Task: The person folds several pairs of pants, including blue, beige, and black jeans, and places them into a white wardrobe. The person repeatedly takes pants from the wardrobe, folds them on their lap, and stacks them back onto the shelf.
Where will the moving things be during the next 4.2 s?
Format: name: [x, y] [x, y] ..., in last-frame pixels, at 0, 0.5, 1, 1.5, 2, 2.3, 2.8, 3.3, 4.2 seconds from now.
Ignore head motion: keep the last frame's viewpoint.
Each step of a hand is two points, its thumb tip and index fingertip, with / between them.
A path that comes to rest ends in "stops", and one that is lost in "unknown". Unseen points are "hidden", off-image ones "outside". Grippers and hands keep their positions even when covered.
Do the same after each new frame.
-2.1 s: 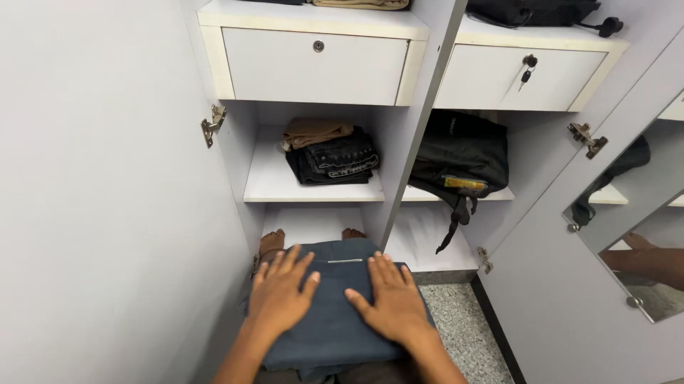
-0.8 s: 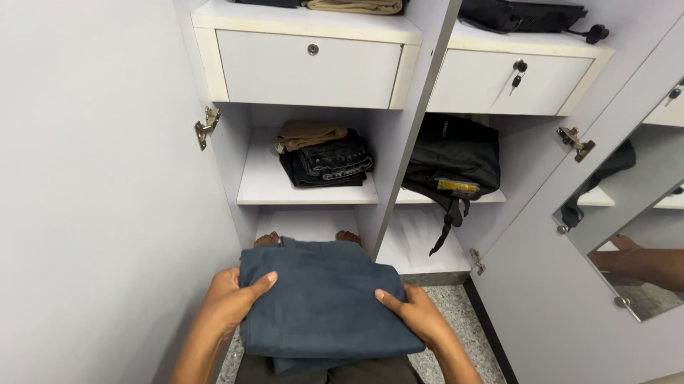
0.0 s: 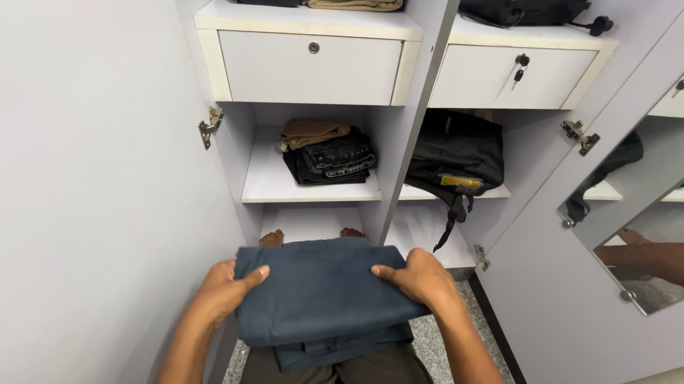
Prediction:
slate blue folded pants: [326, 293] [331, 302] [336, 301] [332, 308] [331, 300] [332, 263] [337, 210] outside outside
left hand: [268, 271]/[264, 272] [277, 281]/[263, 289] [352, 273]/[336, 237] [331, 281]/[315, 273] [324, 273]/[314, 270] [277, 239]/[282, 236] [268, 181]/[289, 185] outside outside
right hand: [373, 273]/[409, 284] [377, 286]/[399, 285] [384, 287]/[382, 269] [383, 278]/[381, 278] [380, 267]/[374, 260] [393, 229]/[383, 227] [406, 191]/[397, 190] [420, 22]/[413, 7] outside

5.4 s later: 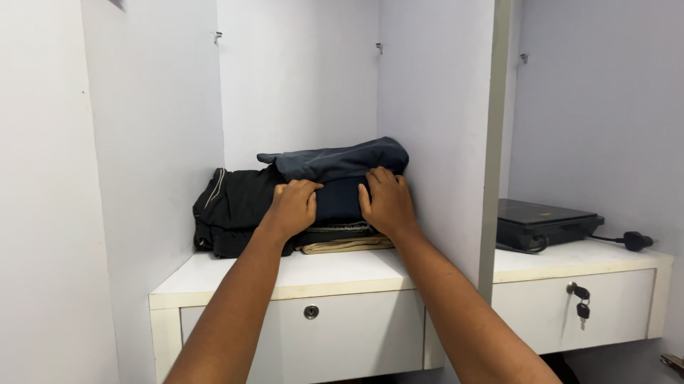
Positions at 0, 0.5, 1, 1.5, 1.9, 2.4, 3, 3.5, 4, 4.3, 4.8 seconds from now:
left hand: [312, 194]/[320, 186] [317, 258]/[312, 244] outside outside outside outside outside outside outside outside outside
right hand: [362, 187]/[367, 174] [339, 256]/[347, 258] outside outside outside outside outside outside outside outside outside

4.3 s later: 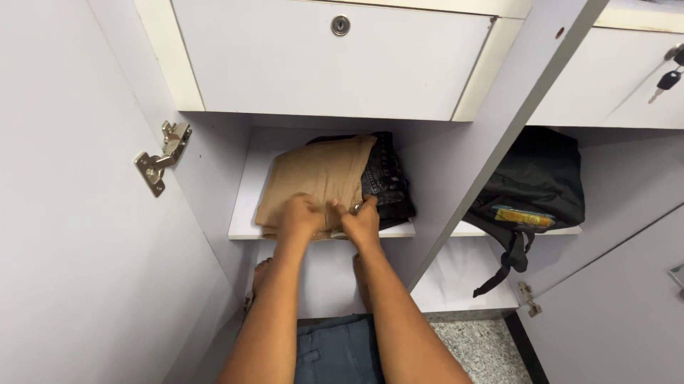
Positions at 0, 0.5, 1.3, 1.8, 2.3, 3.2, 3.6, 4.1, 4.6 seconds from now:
beige folded pants: [315, 183] [317, 186] [325, 192] [389, 380] outside outside outside outside outside
left hand: [316, 214]/[312, 204] [291, 211]/[264, 221] [268, 203]/[284, 208] [301, 375]/[306, 352] outside/[226, 378] [316, 363]/[254, 319] [314, 367]/[263, 336] [314, 369]/[255, 343] [325, 377]/[294, 341]
right hand: [334, 201]/[366, 196] [333, 197]/[344, 194] [363, 212]/[360, 197] outside/[466, 348] outside/[548, 378] [375, 353]/[437, 310] [375, 359]/[434, 325] [377, 365]/[433, 329] outside/[418, 332]

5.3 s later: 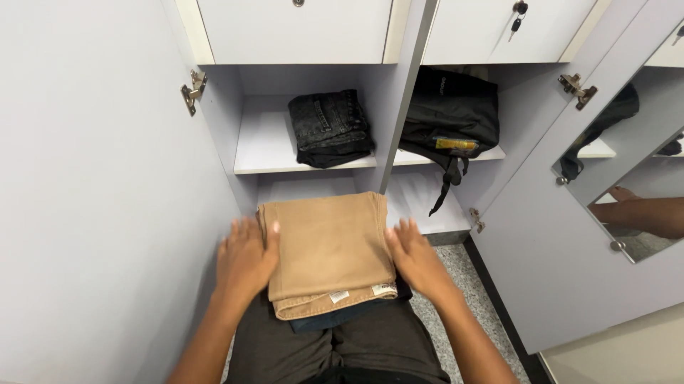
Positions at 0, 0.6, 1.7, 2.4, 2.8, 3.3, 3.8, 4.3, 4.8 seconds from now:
beige folded pants: [329, 252] [325, 255] [321, 261] [318, 258] [322, 251] [321, 247] [321, 249] [323, 236] [316, 221]
left hand: [274, 228]/[251, 218] [315, 244]/[305, 221] [291, 210]/[281, 207] [284, 206]/[259, 205] [285, 201]/[266, 194] [274, 201]/[257, 198] [275, 200]/[253, 199] [277, 217]/[284, 222] [282, 220]/[283, 218]
right hand: [387, 231]/[401, 218] [337, 251]/[354, 218] [329, 214]/[367, 202] [331, 214]/[367, 200] [357, 199]/[364, 210] [359, 199]/[367, 191] [354, 231]/[358, 228] [358, 220]/[357, 222] [364, 229]/[366, 228]

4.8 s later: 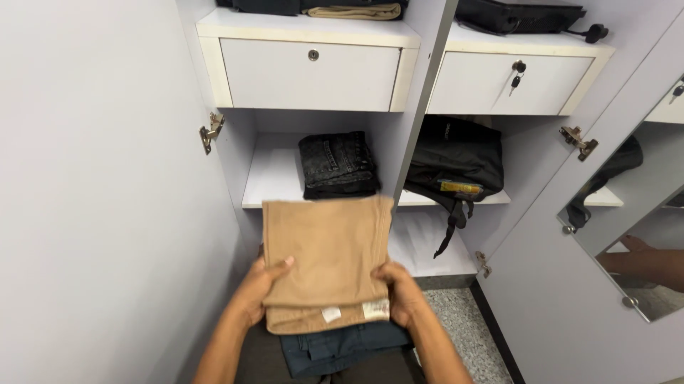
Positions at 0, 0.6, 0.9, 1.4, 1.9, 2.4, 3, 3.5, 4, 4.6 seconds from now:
beige folded pants: [326, 262] [327, 270] [327, 264] [329, 274] [327, 276] [334, 85] outside outside outside outside
left hand: [293, 260]/[293, 257] [301, 286]/[295, 268] [299, 283]/[291, 259] [302, 282]/[294, 263] [302, 282]/[296, 261] [291, 115]/[276, 86] outside outside [259, 26]/outside [260, 34]/outside
right hand: [374, 273]/[375, 271] [361, 279]/[362, 259] [360, 275]/[366, 249] [361, 275]/[363, 256] [361, 277]/[366, 251] [379, 122]/[399, 86] outside outside [277, 12]/outside [286, 41]/[282, 22]

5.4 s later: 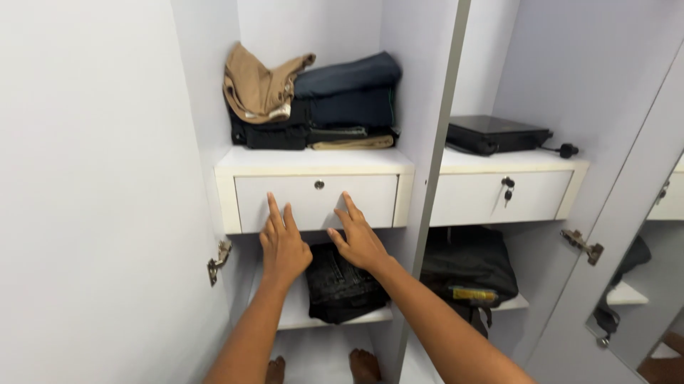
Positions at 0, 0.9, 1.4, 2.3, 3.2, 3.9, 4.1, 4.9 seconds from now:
black acid-wash jeans: [344, 277] [344, 277] [345, 268] [349, 267] [325, 291] outside outside outside
left hand: [298, 242]/[283, 204] [317, 313]/[304, 304] [335, 295]/[316, 292] [333, 282]/[327, 286] [298, 311]/[301, 318] outside outside outside/[287, 375]
right hand: [329, 231]/[336, 210] [379, 292]/[388, 290] [368, 292]/[390, 283] [364, 294]/[341, 303] [344, 302]/[353, 298] outside outside outside/[390, 365]

